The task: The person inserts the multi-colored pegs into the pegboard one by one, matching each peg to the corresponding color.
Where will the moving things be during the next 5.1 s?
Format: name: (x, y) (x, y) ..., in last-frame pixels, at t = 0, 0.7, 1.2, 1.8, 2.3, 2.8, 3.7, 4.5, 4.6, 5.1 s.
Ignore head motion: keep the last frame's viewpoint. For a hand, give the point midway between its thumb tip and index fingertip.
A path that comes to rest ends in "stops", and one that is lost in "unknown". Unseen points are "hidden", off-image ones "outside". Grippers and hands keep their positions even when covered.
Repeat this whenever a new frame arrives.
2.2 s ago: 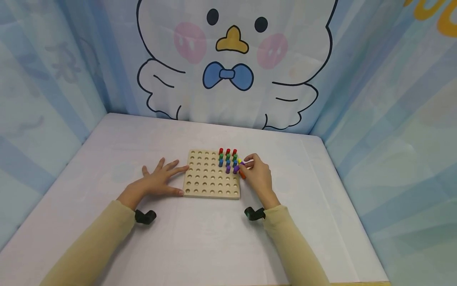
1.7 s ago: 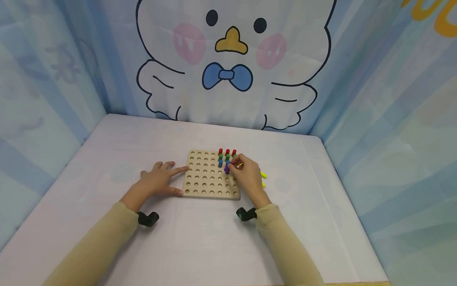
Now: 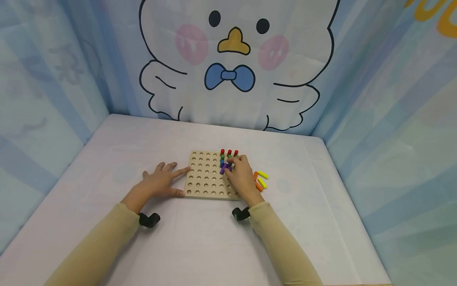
orange peg: (259, 188) (259, 188) (259, 188) hidden hidden (256, 186) (245, 180) (239, 178) stops
right hand: (227, 165) (224, 167) (223, 169) (239, 168) (254, 181) (255, 185) (246, 177) (243, 174) stops

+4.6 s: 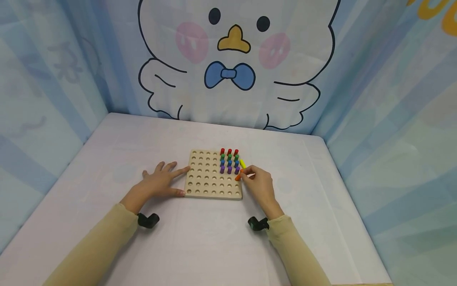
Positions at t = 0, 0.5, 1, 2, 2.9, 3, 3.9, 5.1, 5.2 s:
orange peg: (244, 174) (244, 174) (244, 174) (245, 174) (246, 171) (246, 170) (240, 171) (230, 175) (230, 175)
right hand: (243, 174) (244, 171) (246, 174) (249, 177) (250, 169) (250, 168) (243, 164) (231, 173) (231, 173)

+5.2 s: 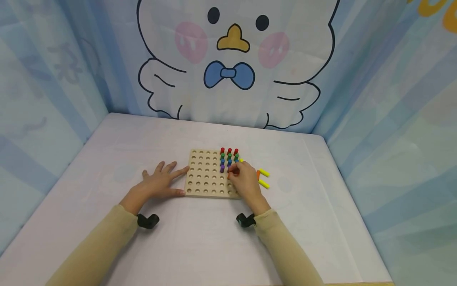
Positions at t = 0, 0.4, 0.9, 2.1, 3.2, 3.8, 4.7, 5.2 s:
orange peg: (258, 175) (258, 175) hidden (253, 170) (225, 172) (224, 175) stops
right hand: (230, 173) (230, 173) (247, 168) (249, 168) (229, 169) (226, 172) (234, 167) (247, 176)

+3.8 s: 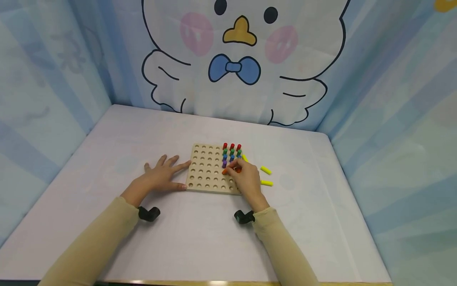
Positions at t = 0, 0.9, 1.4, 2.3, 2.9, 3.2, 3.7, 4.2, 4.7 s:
yellow peg: (267, 184) (267, 184) (265, 184) (262, 184) (252, 180) (249, 174) (239, 178) stops
right hand: (228, 168) (236, 163) (249, 172) (260, 185) (251, 179) (249, 173) (244, 173) (243, 174) (250, 169)

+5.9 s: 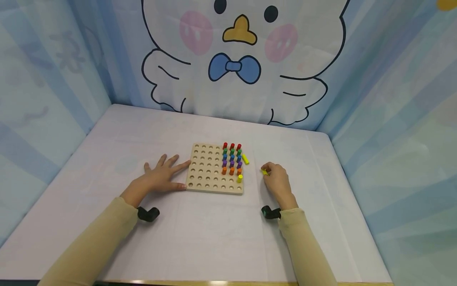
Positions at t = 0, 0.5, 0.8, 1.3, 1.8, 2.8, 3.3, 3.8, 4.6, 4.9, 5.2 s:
yellow peg: (264, 172) (261, 173) (256, 172) (249, 171) (235, 173) (232, 178) stops
right hand: (265, 172) (261, 173) (256, 173) (251, 170) (242, 171) (237, 175) (241, 170) (250, 156) (245, 160) (246, 162) (247, 163)

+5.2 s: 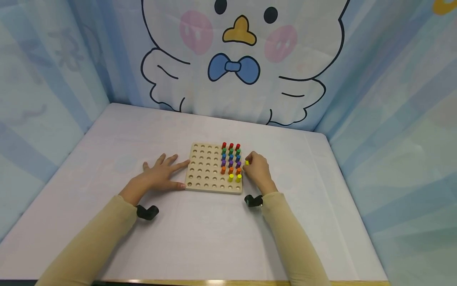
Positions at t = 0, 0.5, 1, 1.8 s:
yellow peg: (247, 163) (248, 160) (238, 163) (223, 177)
right hand: (246, 163) (248, 160) (238, 163) (228, 173)

